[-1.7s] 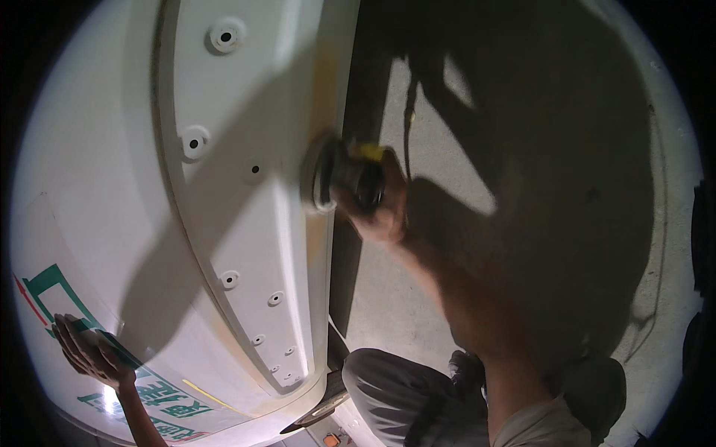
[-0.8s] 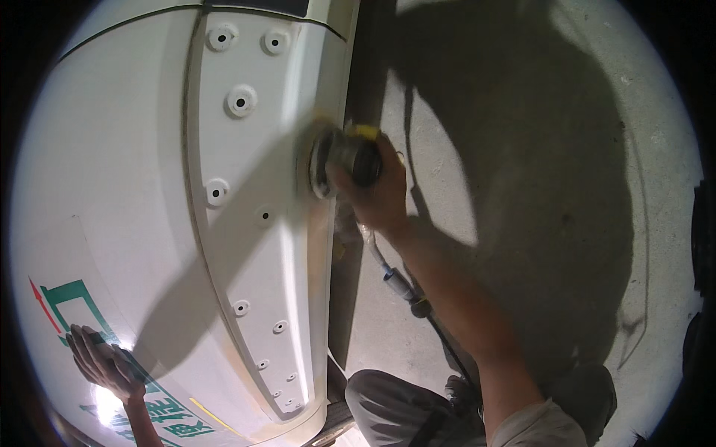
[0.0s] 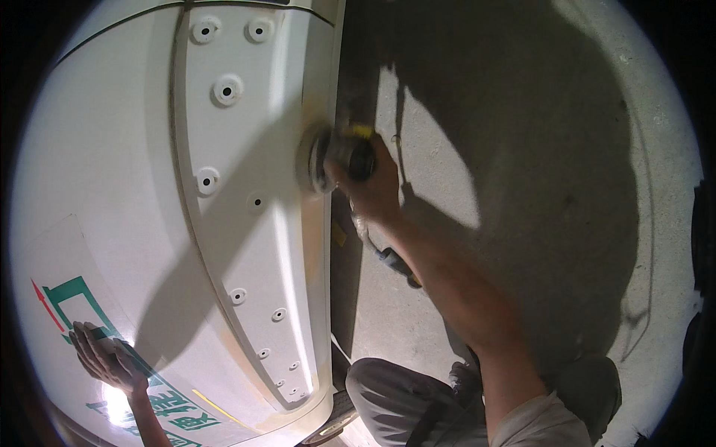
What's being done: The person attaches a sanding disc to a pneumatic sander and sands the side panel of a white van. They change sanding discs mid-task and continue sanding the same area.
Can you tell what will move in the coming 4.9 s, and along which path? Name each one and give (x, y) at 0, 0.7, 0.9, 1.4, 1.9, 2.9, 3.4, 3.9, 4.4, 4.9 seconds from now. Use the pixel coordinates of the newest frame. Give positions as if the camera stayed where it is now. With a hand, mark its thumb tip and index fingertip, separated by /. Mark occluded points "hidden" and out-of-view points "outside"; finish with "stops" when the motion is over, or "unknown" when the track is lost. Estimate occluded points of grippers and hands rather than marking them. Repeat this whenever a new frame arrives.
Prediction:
pneumatic orbital sander with yellow lever: (340, 158) (339, 158) (332, 233) (334, 211) (336, 265) (343, 262) (347, 240) (349, 216) (338, 218) (324, 225)
left hand: (111, 347)/(84, 322) (113, 351)/(82, 322) (117, 353)/(86, 323) (120, 353)/(88, 326) (130, 353)/(102, 332) (114, 346)/(99, 338) unknown
right hand: (328, 169)/(349, 138) (325, 168)/(348, 137) (324, 244)/(344, 212) (320, 224)/(342, 185) (328, 276)/(346, 249) (334, 267)/(350, 237) (334, 253)/(357, 222) (337, 231)/(355, 204) (324, 234)/(344, 198) (315, 228)/(336, 186)

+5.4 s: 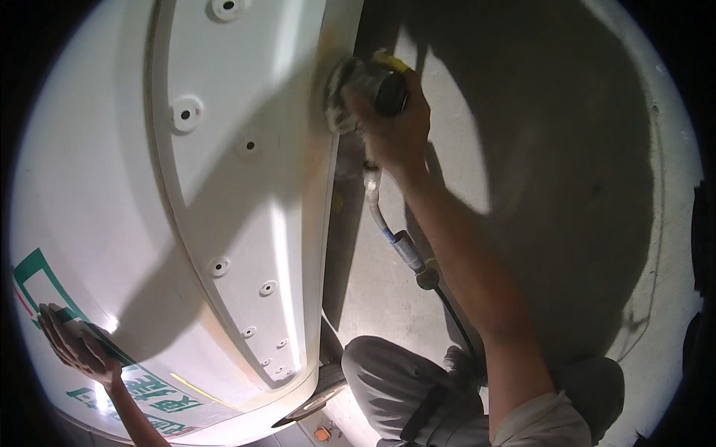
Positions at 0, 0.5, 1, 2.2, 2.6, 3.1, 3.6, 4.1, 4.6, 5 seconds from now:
pneumatic orbital sander with yellow lever: (365, 94) (362, 42) (348, 140) (322, 146) (304, 179) (322, 132) (313, 140) (306, 163) (348, 170) (363, 48)
right hand: (337, 102)/(372, 67) (341, 53)/(375, 36) (325, 146)/(360, 110) (312, 167)/(336, 108) (303, 203)/(316, 155) (313, 163)/(330, 111) (300, 152)/(325, 85) (303, 190)/(313, 134) (330, 181)/(355, 149) (340, 50)/(371, 31)

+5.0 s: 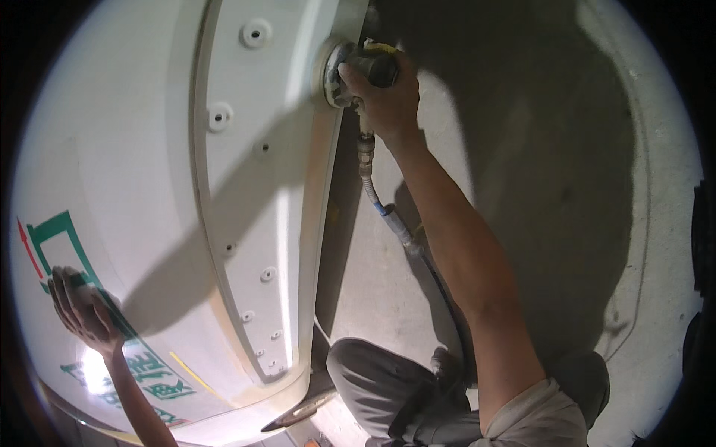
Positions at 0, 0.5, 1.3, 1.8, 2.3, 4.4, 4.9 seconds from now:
pneumatic orbital sander with yellow lever: (359, 73) (324, 261) (347, 125) (330, 271) (433, 165) (347, 247) (339, 272)
left hand: (92, 301)/(69, 272) (112, 301)/(94, 287) (95, 307)/(69, 276) (98, 306)/(76, 277) (313, 260)/(317, 212) (168, 334)/(139, 302) (171, 334)/(148, 302)
right hand: (339, 74)/(366, 58) (311, 265)/(336, 240) (330, 131)/(357, 109) (321, 272)/(338, 253) (430, 160)/(447, 152) (337, 242)/(362, 226) (328, 271)/(353, 252)

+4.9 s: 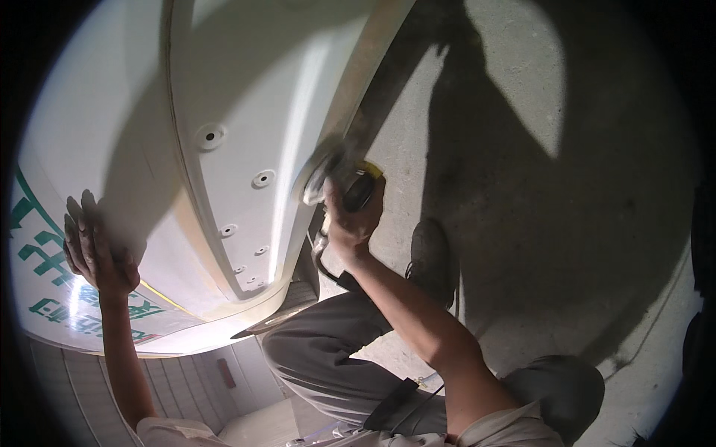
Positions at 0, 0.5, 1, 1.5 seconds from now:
pneumatic orbital sander with yellow lever: (339, 183) (386, 81) (412, 16) (412, 2)
left hand: (123, 250)/(97, 213) (130, 242)/(108, 211) (134, 238)/(114, 209) (130, 238)/(106, 207)
right hand: (325, 180)/(361, 161) (365, 80)/(410, 61) (393, 11)/(428, 4) outside

